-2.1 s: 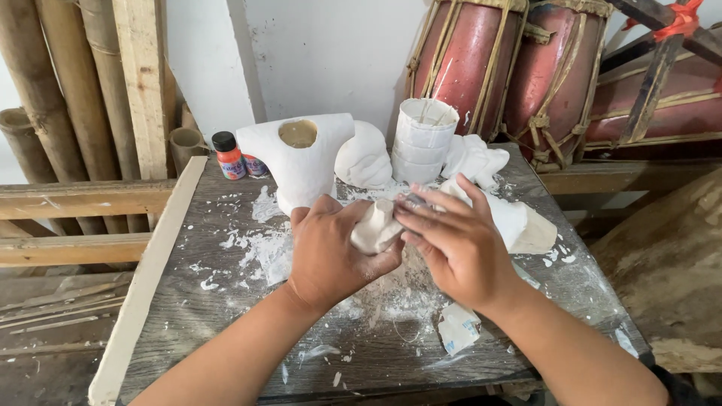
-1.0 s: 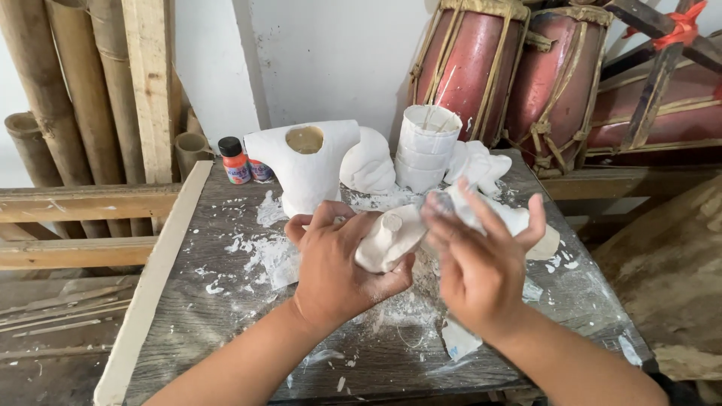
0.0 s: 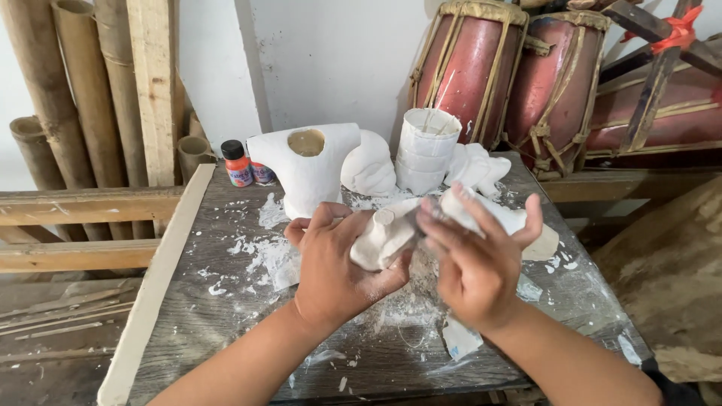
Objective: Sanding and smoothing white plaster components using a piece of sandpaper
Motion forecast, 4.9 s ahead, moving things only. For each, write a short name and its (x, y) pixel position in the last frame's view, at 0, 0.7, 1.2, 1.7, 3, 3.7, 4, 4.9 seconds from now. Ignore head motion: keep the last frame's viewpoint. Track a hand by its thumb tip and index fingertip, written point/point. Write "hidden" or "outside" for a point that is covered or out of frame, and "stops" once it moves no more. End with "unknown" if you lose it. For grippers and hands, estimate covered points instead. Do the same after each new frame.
small oval white plaster piece with peg: (386, 236) (393, 240) (404, 248) (410, 250) (394, 237) (393, 236) (393, 237) (402, 272)
small gray sandpaper piece: (424, 217) (432, 210) (436, 207) (469, 199) (431, 285) (433, 302) (463, 221) (416, 266)
left hand: (405, 265)/(372, 250) (411, 270)/(392, 231) (417, 270)/(397, 233) (419, 275)/(398, 232) (414, 266)/(387, 232) (411, 265)/(381, 240) (411, 261)/(382, 242) (416, 288)/(398, 249)
right hand: (430, 233)/(423, 224) (456, 223)/(434, 212) (451, 212)/(431, 216) (486, 195)/(465, 183) (429, 307)/(428, 263) (433, 300)/(440, 287) (459, 212)/(462, 196) (396, 254)/(404, 261)

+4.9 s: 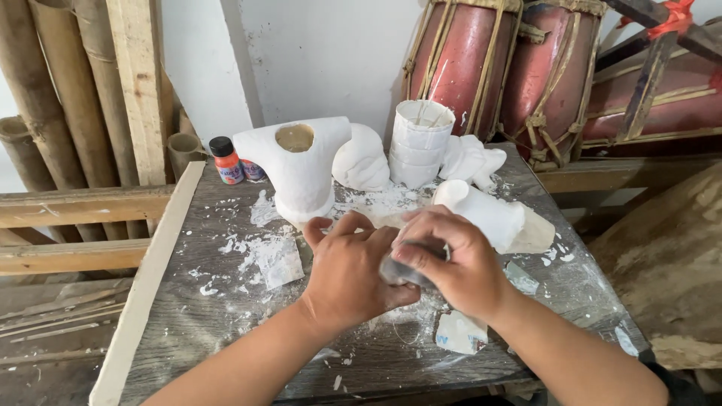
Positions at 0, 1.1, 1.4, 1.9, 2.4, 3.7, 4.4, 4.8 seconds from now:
small oval white plaster piece with peg: (397, 268) (406, 271) (413, 256) (409, 255) (395, 243) (390, 247) (396, 243) (391, 252)
small gray sandpaper piece: (410, 263) (429, 254) (458, 212) (426, 209) (431, 213) (398, 224) (415, 206) (392, 228)
left hand: (411, 284)/(393, 246) (420, 299)/(402, 244) (417, 289)/(398, 242) (413, 283)/(402, 242) (407, 264)/(384, 237) stops
right hand: (390, 250)/(398, 257) (416, 253)/(423, 255) (456, 192)/(461, 189) (446, 210)/(425, 197) (423, 212)/(428, 213) (409, 225)/(396, 222) (427, 213)/(410, 208) (404, 234)/(386, 232)

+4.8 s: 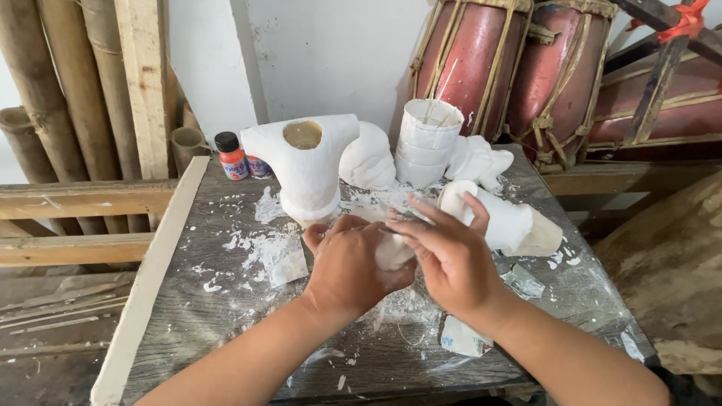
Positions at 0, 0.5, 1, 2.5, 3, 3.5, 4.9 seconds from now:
small gray sandpaper piece: (397, 227) (407, 226) (395, 237) (442, 209) (408, 234) (423, 225) (431, 230)
right hand: (409, 233)/(390, 231) (407, 243)/(391, 229) (399, 260)/(375, 246) (440, 197)/(429, 189) (429, 252)/(405, 248) (446, 237)/(423, 233) (443, 239)/(427, 235)

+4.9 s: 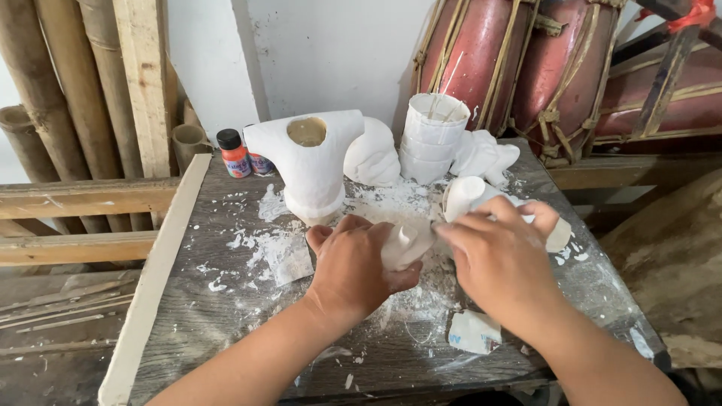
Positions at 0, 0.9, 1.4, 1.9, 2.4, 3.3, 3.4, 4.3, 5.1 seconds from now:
small oval white plaster piece with peg: (406, 242) (405, 242) (417, 247) (404, 241) (398, 246) (401, 251) (399, 252) (399, 261) (408, 243)
small gray sandpaper piece: (440, 229) (439, 244) (457, 213) (438, 208) (408, 227) (398, 224) (395, 224) (387, 241) (431, 212)
left hand: (415, 271)/(390, 250) (409, 271)/(389, 252) (425, 278)/(400, 225) (421, 264)/(397, 216) (420, 264)/(391, 240) (423, 266)/(393, 252) (417, 267)/(392, 255) (421, 274)/(396, 259) (424, 269)/(389, 243)
right hand: (452, 238)/(436, 234) (433, 254)/(416, 241) (459, 185)/(450, 181) (443, 210)/(458, 223) (411, 239)/(404, 224) (411, 237)/(399, 230) (409, 240)/(394, 229) (403, 252)/(379, 231) (454, 217)/(439, 209)

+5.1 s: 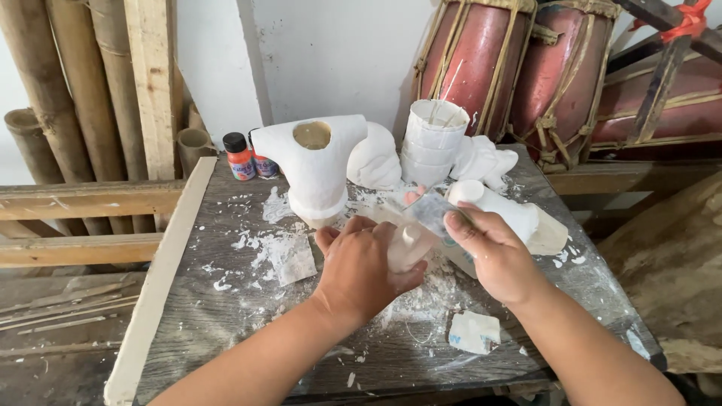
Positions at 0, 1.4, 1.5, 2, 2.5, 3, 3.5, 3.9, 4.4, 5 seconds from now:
small oval white plaster piece with peg: (410, 245) (396, 263) (402, 254) (403, 248) (405, 242) (401, 249) (399, 249) (406, 242) (409, 244) (408, 250)
small gray sandpaper piece: (432, 214) (390, 249) (407, 238) (395, 239) (451, 214) (423, 227) (425, 237) (436, 224) (434, 223) (424, 226)
left hand: (425, 270)/(391, 245) (417, 278)/(404, 261) (418, 272)/(398, 246) (410, 272)/(399, 268) (418, 264)/(384, 244) (416, 269)/(385, 247) (417, 272)/(386, 250) (418, 270)/(387, 247) (416, 271)/(389, 243) (417, 274)/(392, 241)
right hand: (455, 219)/(440, 212) (406, 270)/(383, 236) (416, 257)/(401, 221) (400, 274)/(382, 239) (448, 214)/(442, 208) (439, 250)/(419, 252) (435, 265)/(416, 251) (455, 237)/(435, 232) (453, 232)/(432, 238) (445, 244)/(426, 252)

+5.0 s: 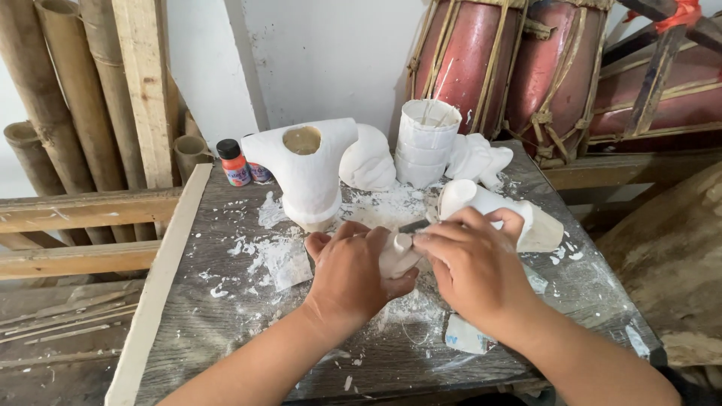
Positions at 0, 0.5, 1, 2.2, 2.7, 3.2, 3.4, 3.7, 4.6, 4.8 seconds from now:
small gray sandpaper piece: (415, 228) (433, 227) (433, 221) (421, 237) (430, 224) (430, 224) (417, 243) stops
right hand: (436, 246)/(418, 254) (442, 242)/(427, 232) (457, 236)/(434, 233) (440, 255)/(422, 264) (449, 242)/(431, 246) (451, 239)/(431, 243) (437, 257)/(423, 259) (430, 258)/(413, 256) (437, 250)/(416, 260) (429, 262)/(412, 256)

